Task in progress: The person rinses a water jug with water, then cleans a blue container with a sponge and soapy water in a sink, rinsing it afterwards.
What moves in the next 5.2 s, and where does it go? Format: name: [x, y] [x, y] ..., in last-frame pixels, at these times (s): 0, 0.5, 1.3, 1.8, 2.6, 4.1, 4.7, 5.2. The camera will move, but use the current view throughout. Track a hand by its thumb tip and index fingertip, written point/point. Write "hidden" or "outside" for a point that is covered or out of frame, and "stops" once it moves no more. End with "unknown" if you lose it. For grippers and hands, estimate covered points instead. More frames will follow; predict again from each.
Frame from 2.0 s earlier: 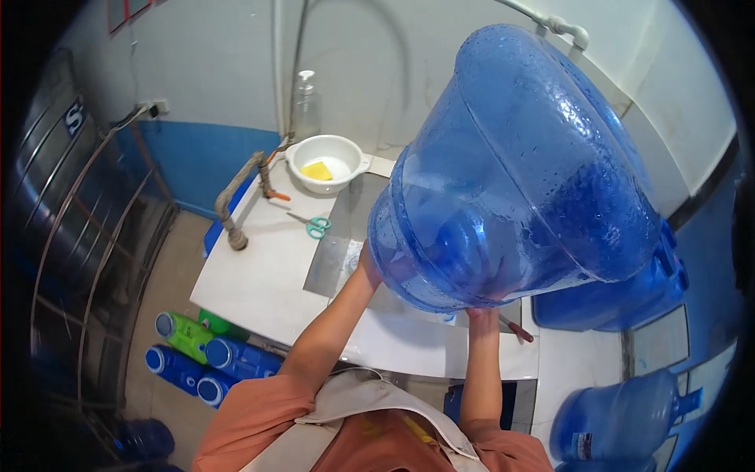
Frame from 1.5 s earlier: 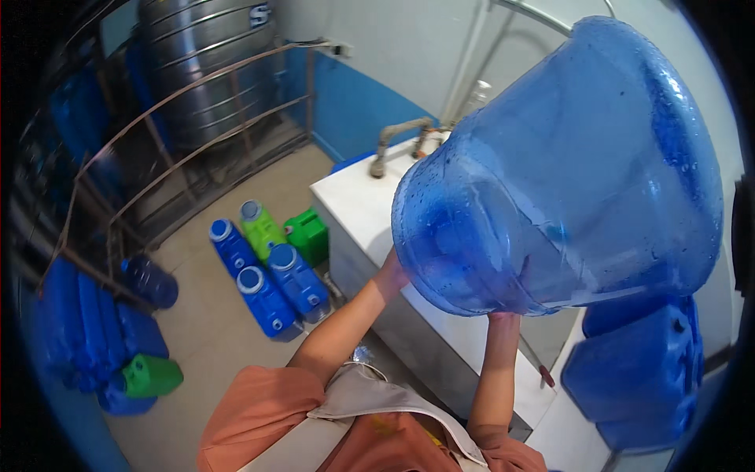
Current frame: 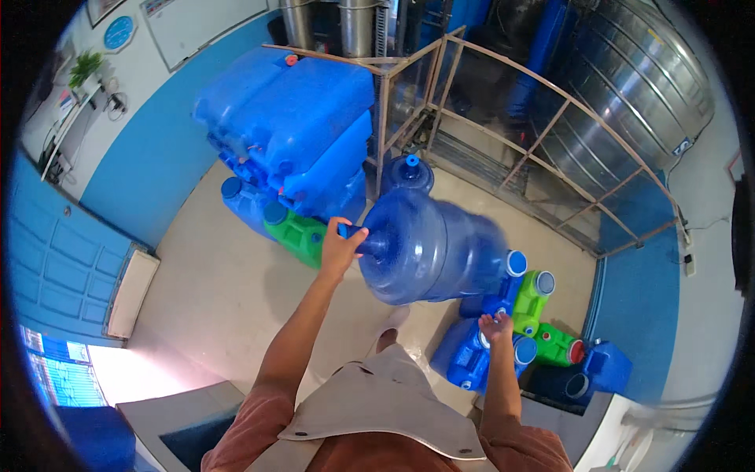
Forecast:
translucent blue round water jug: [431, 248] [374, 229] [376, 231] [376, 231] [376, 231] hidden hidden hidden
blue rectangular water container: [462, 353] [462, 353] [463, 353] [462, 362] [560, 440] outside outside outside
left hand: [365, 231]/[352, 224] [383, 216]/[377, 205] [379, 216]/[367, 199] [376, 224]/[372, 206] [577, 416]/[586, 400] [642, 391]/[639, 388] [651, 388]/[648, 386] [634, 459]/[635, 458]
right hand: [499, 311]/[493, 311] [467, 276]/[462, 278] [475, 330]/[478, 333] [466, 369]/[471, 371] outside outside outside outside

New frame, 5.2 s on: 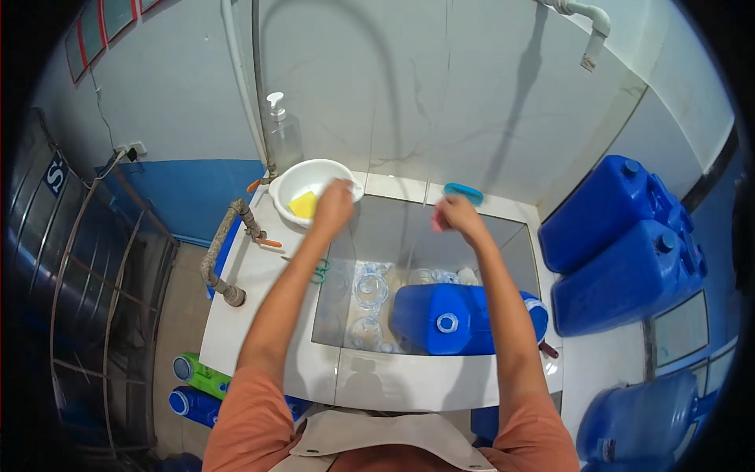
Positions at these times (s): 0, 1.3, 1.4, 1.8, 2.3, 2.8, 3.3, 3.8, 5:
teal-handled scissors: [317, 270] [445, 280] [454, 293] [460, 271] [465, 274] [470, 279] [417, 335] [418, 306] [391, 273]
small blue cap: [447, 322] hidden hidden hidden [439, 318] [421, 308] [413, 308] [414, 320] [360, 310]
small clear plastic cap seal: [447, 322] hidden hidden hidden hidden [433, 312] [425, 313] [428, 327] [363, 316]
left hand: [343, 191]/[345, 185] [447, 308]/[465, 294] [455, 316]/[474, 302] [438, 328]/[444, 312] [444, 329]/[431, 307] [433, 308]/[419, 301] [412, 308]/[409, 297] [412, 322]/[406, 310] [372, 312]/[362, 298]
right hand: [436, 205]/[434, 215] [466, 295]/[454, 289] [473, 302]/[461, 295] [476, 291]/[496, 280] [478, 292]/[485, 282] [475, 296]/[475, 294] [444, 342]/[430, 366] [426, 326]/[435, 316] [382, 295]/[384, 289]

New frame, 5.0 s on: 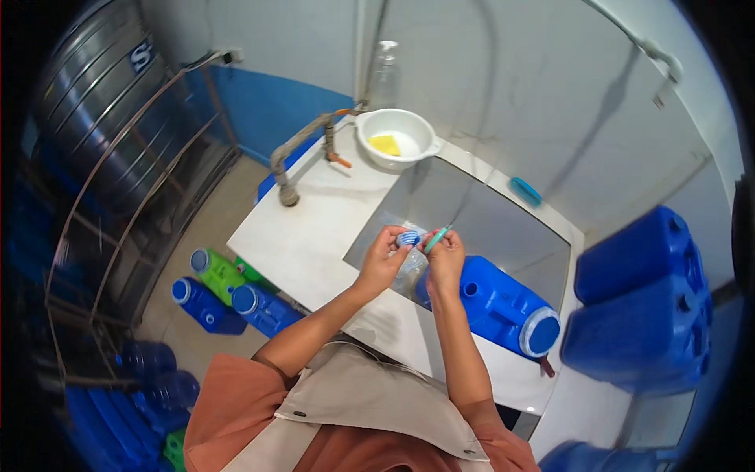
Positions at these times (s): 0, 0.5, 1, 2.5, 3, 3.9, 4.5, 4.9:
blue rectangular water container: [495, 307] [495, 307] [495, 307] [429, 275] [427, 272] [418, 268] stops
teal-handled scissors: [440, 235] [461, 224] [487, 211] [483, 272] [456, 290] [522, 270] [381, 202] [363, 189]
small blue cap: [407, 240] [426, 231] [363, 207] [347, 216] stops
white plastic lid seal strip: [539, 333] [539, 333] [539, 333] [452, 283] [456, 282] [450, 280] hidden hidden
small clear plastic cap seal: [410, 240] [438, 230] [460, 228] hidden hidden hidden hidden hidden
left hand: [414, 250]/[411, 233] [427, 236]/[421, 217] [364, 201]/[361, 197] [453, 268]/[453, 254] [447, 268]/[448, 261] [415, 235]/[412, 236] [397, 103]/[384, 87] [406, 98]/[371, 84]
right hand: [429, 240]/[433, 235] [447, 229]/[451, 225] [480, 217]/[487, 218] [467, 271]/[478, 266] [452, 284]/[440, 304] [514, 278]/[521, 279] [386, 211]/[392, 202] [459, 177]/[454, 178]

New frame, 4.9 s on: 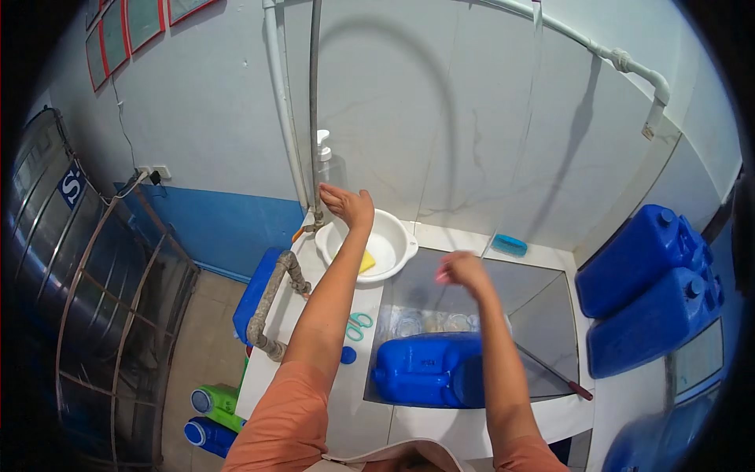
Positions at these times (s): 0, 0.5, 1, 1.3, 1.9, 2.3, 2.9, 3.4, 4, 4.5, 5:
clear soap bottle: [329, 175] [328, 175] [369, 186] [343, 243] [330, 270] [333, 266] [331, 265] [345, 244] [359, 189] [342, 185] [342, 198]
white pump dispenser top: [323, 144] [323, 144] [399, 111] [389, 154] [415, 165] [419, 171] [421, 173] [401, 167] [380, 113] [348, 129] [339, 147]
white plastic basin: [373, 245] [373, 245] [373, 245] [373, 245] [373, 245] [373, 245] [373, 245] [373, 245] [373, 245] [448, 246] [486, 258]
left hand: [359, 190]/[316, 185] [346, 174]/[305, 171] [390, 180]/[360, 141] [353, 196]/[374, 208] [350, 231]/[354, 244] [358, 228]/[358, 241] [359, 223]/[360, 238] [363, 208]/[366, 208] [379, 173]/[335, 140] [362, 173]/[319, 155] [401, 212]/[367, 214]
right hand: [444, 264]/[438, 266] [445, 247]/[441, 253] [385, 125]/[395, 123] [402, 160]/[388, 148] [417, 163]/[412, 163] [419, 171]/[414, 171] [419, 171]/[414, 172] [395, 171]/[389, 169] [395, 216]/[392, 203] [443, 286]/[440, 285] [476, 293]/[476, 293]

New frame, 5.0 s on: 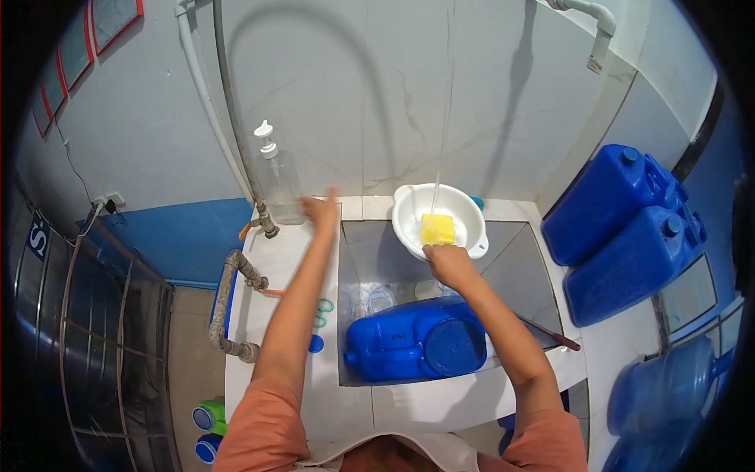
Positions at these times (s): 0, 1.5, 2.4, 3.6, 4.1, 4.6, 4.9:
white plastic basin: [439, 222] [431, 235] [425, 239] [441, 229] [432, 229] [422, 229] [413, 228]
yellow and green sponge: [438, 229] [411, 233] [412, 223] [441, 204] [429, 210] [415, 216] [409, 203]
left hand: [344, 189]/[313, 197] [414, 258]/[405, 243] [413, 264]/[398, 244] [429, 253]/[413, 231] [424, 253]/[408, 232] [419, 254]/[401, 230] [411, 252]/[393, 229]
right hand: [436, 259]/[436, 259] [418, 255]/[404, 237] [408, 218]/[404, 220] [431, 200]/[430, 202] [426, 239]/[413, 233] [408, 214]/[399, 213] [400, 195]/[397, 202]

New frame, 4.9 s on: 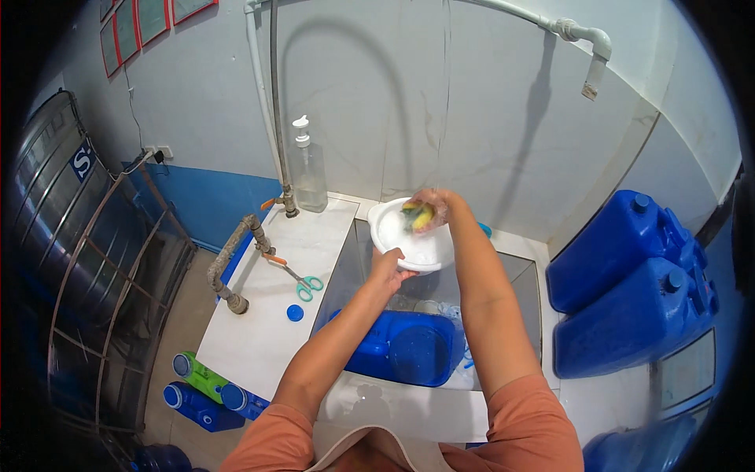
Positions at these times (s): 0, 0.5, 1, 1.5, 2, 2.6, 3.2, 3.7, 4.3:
white plastic basin: [414, 235] [413, 233] [419, 233] [420, 232] [419, 239] [418, 234] [405, 230] [347, 230] [328, 217]
yellow and green sponge: [419, 214] [424, 218] [433, 204] [421, 224] [430, 217] [436, 209] [428, 210] [401, 217] [405, 325]
left hand: [406, 256]/[398, 233] [405, 253]/[394, 231] [408, 252]/[398, 231] [405, 255]/[395, 231] [410, 261]/[400, 237] [407, 254]/[396, 232] [396, 253]/[383, 231] [341, 255]/[325, 236] [327, 240]/[308, 229]
right hand: [412, 204]/[408, 211] [422, 219]/[410, 214] [430, 198]/[424, 202] [415, 242]/[406, 227] [423, 203]/[423, 212] [424, 199]/[425, 204] [421, 195]/[420, 203] [400, 202]/[395, 208] [400, 340]/[404, 330]

